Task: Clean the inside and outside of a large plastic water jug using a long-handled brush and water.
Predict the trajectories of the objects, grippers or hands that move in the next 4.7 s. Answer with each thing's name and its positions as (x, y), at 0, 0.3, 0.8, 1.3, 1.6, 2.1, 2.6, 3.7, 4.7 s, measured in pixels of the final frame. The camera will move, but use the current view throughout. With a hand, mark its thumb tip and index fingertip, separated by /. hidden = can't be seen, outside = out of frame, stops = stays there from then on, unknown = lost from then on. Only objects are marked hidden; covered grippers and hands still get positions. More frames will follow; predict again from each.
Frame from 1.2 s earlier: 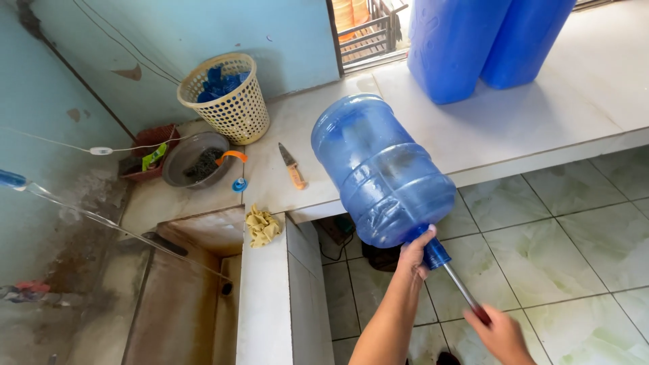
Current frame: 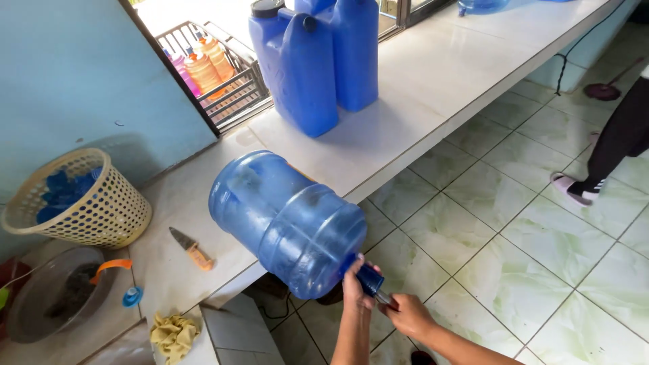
large translucent blue water jug: (288, 225) (281, 220) (288, 212) (278, 209) (272, 206) (266, 204) (259, 202) (249, 196) (244, 179)
long metal-handled brush: (340, 269) (369, 284) (367, 270) (348, 256) (364, 260) (373, 265) (379, 250) (374, 243) (365, 244)
left hand: (360, 254)/(361, 255) (353, 250)/(351, 251) (359, 247)/(354, 249) (352, 242)/(350, 244) (339, 234)/(340, 236) (334, 224)/(334, 228) (325, 217)/(328, 222) (313, 206)/(318, 209) (308, 192)/(314, 195)
right hand: (387, 310)/(401, 315) (421, 331)/(439, 337) (412, 318)/(424, 319) (391, 298)/(400, 305) (418, 304)/(426, 309) (425, 317)/(441, 326) (453, 293)/(466, 299) (438, 295)/(456, 304) (437, 318)/(439, 319)

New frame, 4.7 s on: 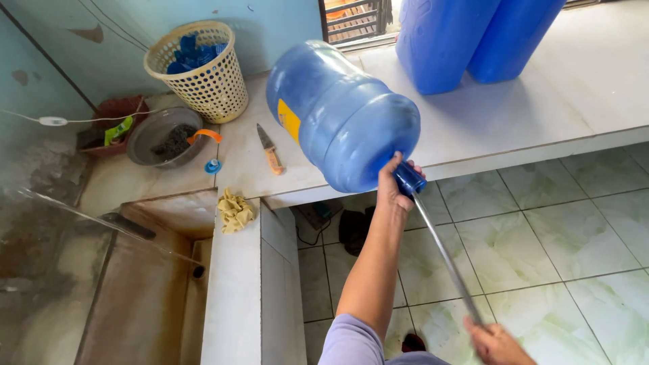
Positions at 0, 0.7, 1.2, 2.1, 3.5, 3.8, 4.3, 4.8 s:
large translucent blue water jug: (344, 117) (357, 128) (361, 125) (358, 142) (349, 162) (344, 162) (342, 166) (351, 152)
long metal-handled brush: (430, 228) (457, 231) (463, 231) (473, 238) (417, 254) (450, 258) (435, 257) (441, 254)
left hand: (400, 153)/(404, 159) (387, 148)/(400, 157) (390, 147)/(404, 154) (417, 180)/(416, 187) (407, 216)/(408, 218) (406, 211)/(406, 215) (404, 208)/(406, 211) (411, 202)/(413, 203)
right hand: (474, 331)/(475, 333) (513, 322)/(530, 344) (517, 314)/(536, 334) (559, 282)/(565, 290) (451, 318)/(468, 336) (520, 304)/(527, 314) (489, 313)/(502, 328) (474, 320)/(481, 335)

